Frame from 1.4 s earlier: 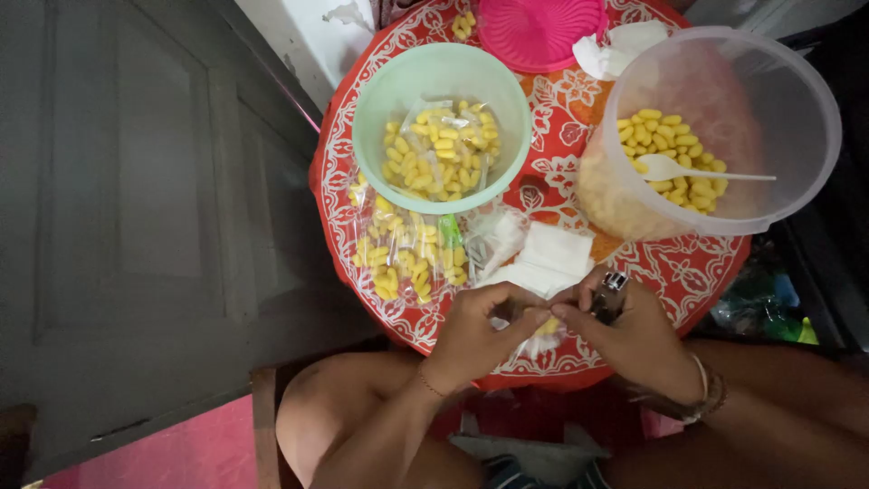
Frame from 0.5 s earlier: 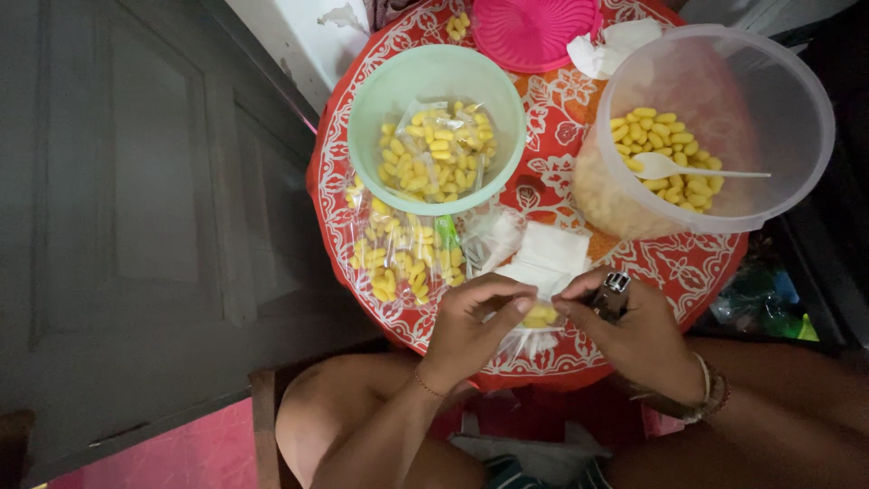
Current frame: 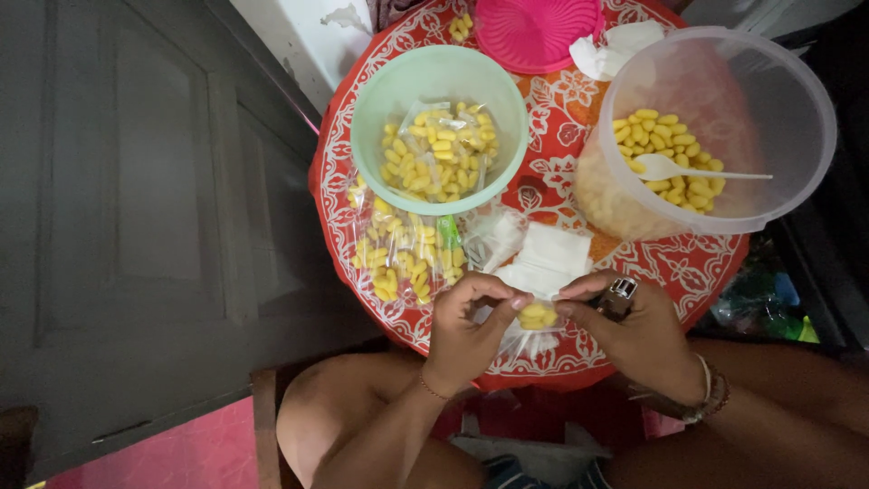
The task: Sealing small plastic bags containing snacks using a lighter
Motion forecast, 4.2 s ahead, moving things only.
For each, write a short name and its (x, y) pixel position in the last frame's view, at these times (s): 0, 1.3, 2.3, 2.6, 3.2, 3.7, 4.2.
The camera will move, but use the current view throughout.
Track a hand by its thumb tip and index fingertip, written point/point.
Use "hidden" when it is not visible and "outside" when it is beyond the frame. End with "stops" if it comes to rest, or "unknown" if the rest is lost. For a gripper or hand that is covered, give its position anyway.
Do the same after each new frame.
small clear bag of yellow snacks: (538, 315) (544, 299) (543, 298) (542, 299) (543, 303) (538, 310) (536, 313)
left hand: (522, 297)/(508, 293) (530, 297)/(534, 295) (526, 297)/(530, 303) (528, 294)/(526, 285) (535, 299)/(537, 293) (524, 297)/(515, 286) (529, 300)/(512, 307)

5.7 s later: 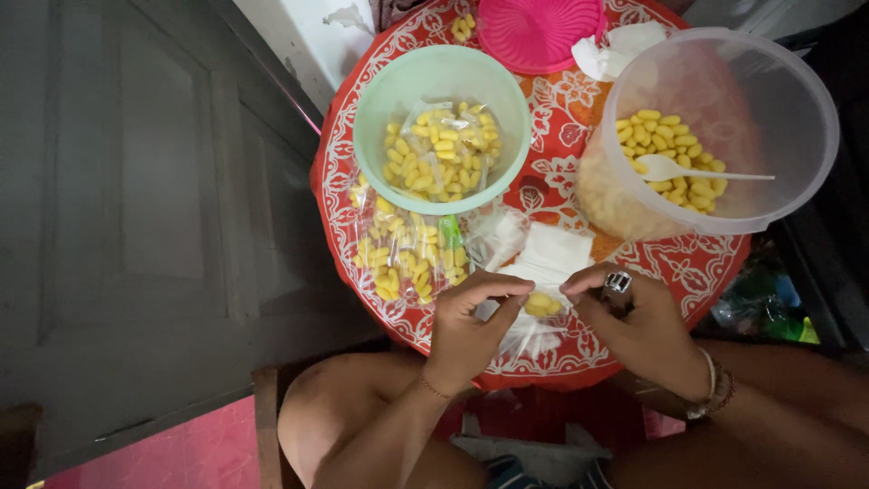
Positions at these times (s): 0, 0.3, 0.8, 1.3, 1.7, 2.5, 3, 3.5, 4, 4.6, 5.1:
dark lighter with metal top: (616, 289) (620, 291) (610, 292) (619, 293) (614, 295) (606, 297) (603, 299) (600, 306) (599, 302) (597, 305) (593, 307)
small clear bag of yellow snacks: (542, 304) (544, 299) (544, 294) (545, 290) (548, 289) (545, 295) (546, 294) (545, 294) (548, 289) stops
right hand: (575, 301)/(568, 293) (578, 295)/(573, 289) (571, 304)/(566, 284) (575, 296)/(572, 279) (581, 289)/(576, 273) (573, 294)/(570, 275) (573, 294)/(570, 279) (574, 295)/(570, 279) (575, 294)/(572, 282) (576, 296)/(572, 288) (573, 297)/(571, 292)

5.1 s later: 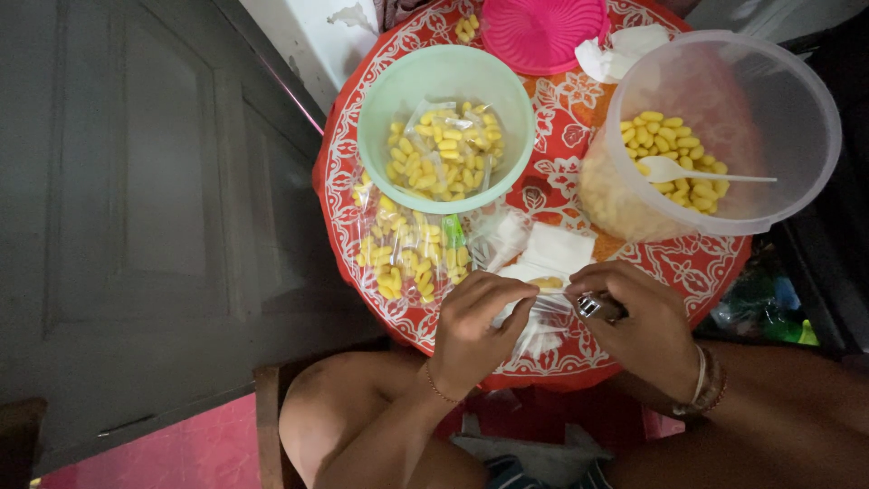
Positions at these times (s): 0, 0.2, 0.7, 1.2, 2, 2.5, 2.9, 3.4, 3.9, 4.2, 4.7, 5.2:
dark lighter with metal top: (596, 307) (595, 309) (591, 308) (587, 310) (585, 314) (584, 315) (584, 318) (585, 321) (582, 325) (581, 325) (579, 324) (602, 313)
small clear bag of yellow snacks: (547, 285) (548, 286) (548, 291) (546, 294) (547, 293) (547, 295) (547, 296) (548, 309) stops
left hand: (532, 295)/(539, 295) (531, 294)/(538, 296) (527, 294)/(536, 296) (528, 295)/(537, 301) (526, 292)/(537, 294) (526, 291)/(533, 296) (528, 293)/(532, 297) (536, 310)/(540, 302) (541, 313)/(535, 313) stops
right hand: (575, 297)/(574, 291) (579, 301)/(573, 291) (592, 304)/(572, 289) (588, 307)/(568, 293) (587, 308)/(568, 295) (587, 312)/(566, 297) (586, 311)/(567, 298) (588, 315)/(569, 299) (586, 320)/(566, 306) (588, 320)/(561, 304) (580, 317)/(559, 300) (570, 300)/(569, 300)

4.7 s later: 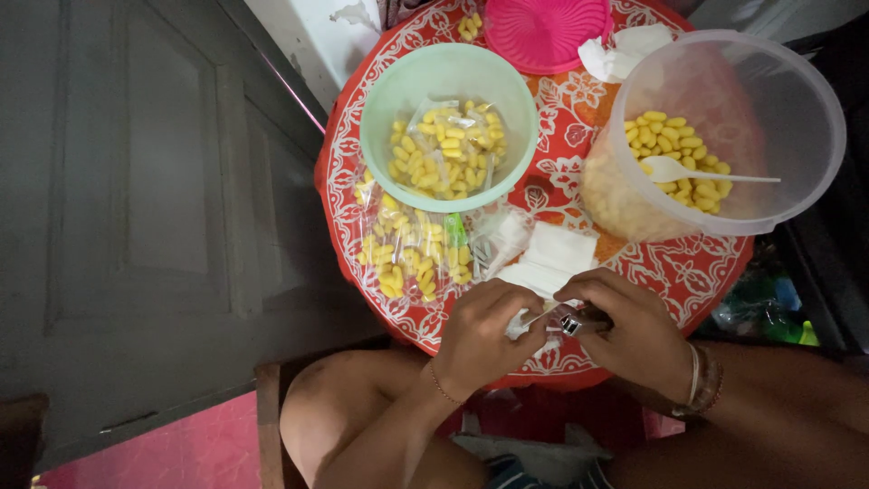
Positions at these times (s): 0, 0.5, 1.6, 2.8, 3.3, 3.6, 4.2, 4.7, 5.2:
dark lighter with metal top: (581, 323) (605, 313) (623, 319) (614, 301) (612, 310) (612, 313) (615, 316) (615, 313) (630, 300)
small clear bag of yellow snacks: (549, 310) (548, 309) (551, 328) (556, 335) (559, 341) (559, 343) (562, 346) (565, 345) (571, 339)
left hand: (544, 313)/(537, 314) (540, 312)/(538, 314) (551, 329)/(548, 327) (561, 336)/(564, 328) (567, 342)/(575, 331) (566, 341)/(576, 337) (572, 343)/(577, 338) (575, 347)/(579, 339) (570, 342)/(572, 326)
right hand: (581, 317)/(561, 300) (572, 300)/(571, 299) (578, 314)/(576, 325) (578, 306)/(579, 318) (572, 311)/(589, 329) (575, 308)/(597, 333) (580, 304)/(600, 331) (581, 302)/(600, 331) (593, 293)/(614, 324)

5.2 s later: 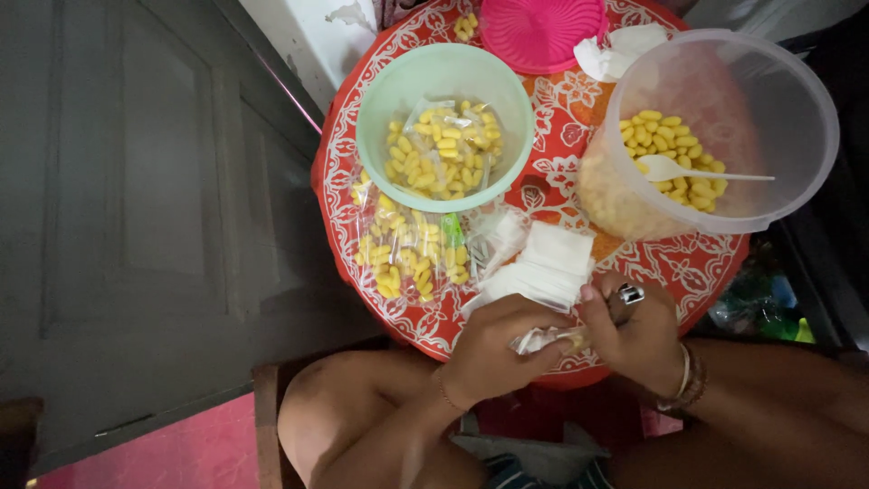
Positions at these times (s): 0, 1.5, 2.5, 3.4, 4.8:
dark lighter with metal top: (626, 299) (619, 302) (607, 315) stops
small clear bag of yellow snacks: (568, 338) (572, 342) (569, 351) stops
left hand: (566, 341)/(569, 324) (564, 338)/(555, 341) (566, 335)/(552, 345) (564, 341)/(559, 349) (566, 343)/(561, 347)
right hand: (590, 292)/(611, 322) (581, 296)/(598, 322) (567, 309)/(578, 328) (569, 312)/(582, 332) (566, 309)/(592, 334)

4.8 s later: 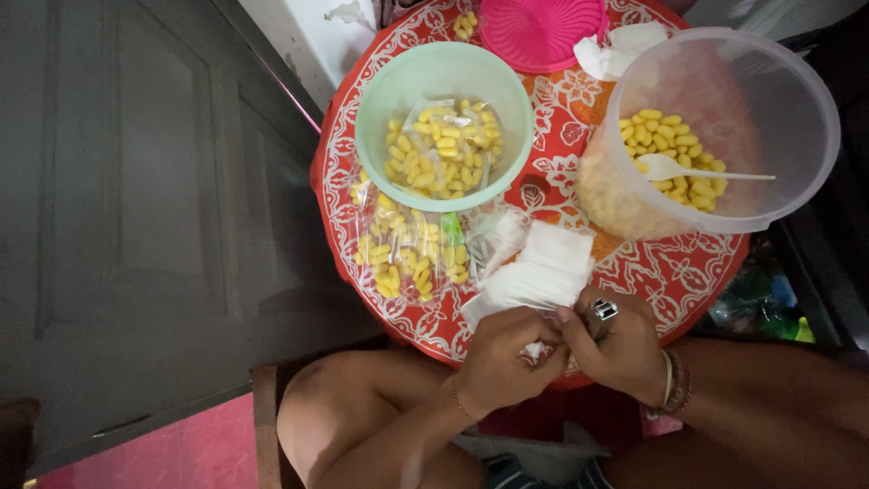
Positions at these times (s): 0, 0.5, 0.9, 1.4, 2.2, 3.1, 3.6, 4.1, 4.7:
dark lighter with metal top: (603, 312) (601, 314) (601, 317) (601, 318) (601, 320) (599, 315) (604, 314) (636, 298) (628, 301)
small clear bag of yellow snacks: (569, 357) hidden hidden hidden hidden hidden (566, 355) (523, 309) (523, 303)
left hand: (565, 343)/(560, 346) (564, 342)/(559, 348) (564, 345)/(557, 350) (565, 345)/(558, 348) (566, 342)/(557, 352) (565, 342)/(555, 349) (560, 340)/(552, 341) (521, 307)/(517, 302) (514, 294)/(509, 288)
right hand: (565, 309)/(592, 334) (567, 308)/(594, 335) (568, 310)/(594, 337) (567, 309)/(595, 340) (567, 309)/(595, 340) (567, 308)/(590, 336) (569, 311)/(581, 327) (592, 292)/(604, 313) (589, 290)/(608, 319)

